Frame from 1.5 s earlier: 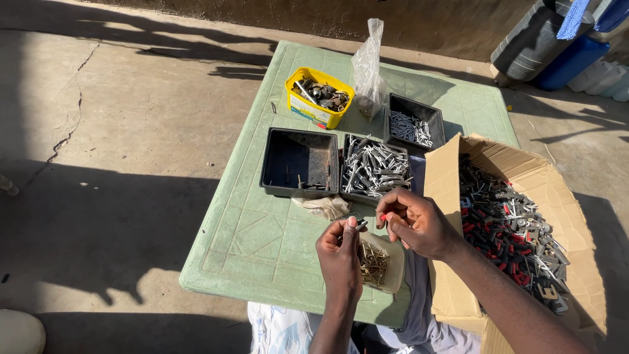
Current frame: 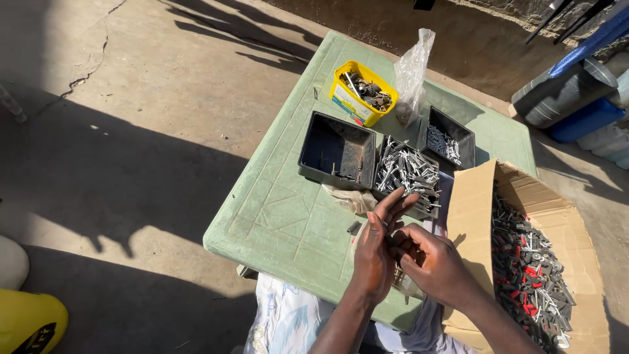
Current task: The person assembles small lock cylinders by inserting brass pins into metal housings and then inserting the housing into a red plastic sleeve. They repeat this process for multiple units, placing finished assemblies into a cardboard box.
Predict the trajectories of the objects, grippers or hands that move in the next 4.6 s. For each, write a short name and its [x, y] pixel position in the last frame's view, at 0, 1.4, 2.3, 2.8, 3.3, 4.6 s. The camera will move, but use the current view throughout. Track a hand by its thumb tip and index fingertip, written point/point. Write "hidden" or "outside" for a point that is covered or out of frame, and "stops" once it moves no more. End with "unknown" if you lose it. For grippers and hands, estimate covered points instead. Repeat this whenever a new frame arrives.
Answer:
left hand: [369, 214]/[404, 190] [401, 223]/[403, 217] [369, 230]/[380, 236] [409, 225]/[405, 223] [408, 224]/[404, 218] [405, 229]/[404, 229]
right hand: [399, 256]/[388, 236] [403, 229]/[401, 228] [410, 229]/[405, 220] [408, 230]/[404, 222] [408, 231]/[406, 225] [411, 228]/[398, 238]

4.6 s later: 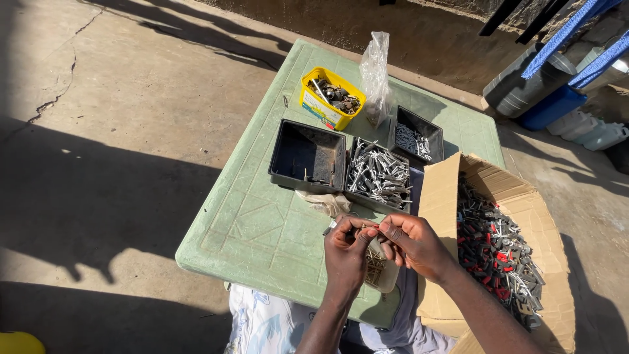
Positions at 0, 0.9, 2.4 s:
red plastic sleeve: [378, 228] [334, 214] hidden
left hand: [374, 227]/[374, 227] [326, 209]/[336, 212] [356, 219]/[349, 191]
right hand: [380, 225]/[370, 236] [376, 229]/[374, 232] [517, 241]/[512, 245]

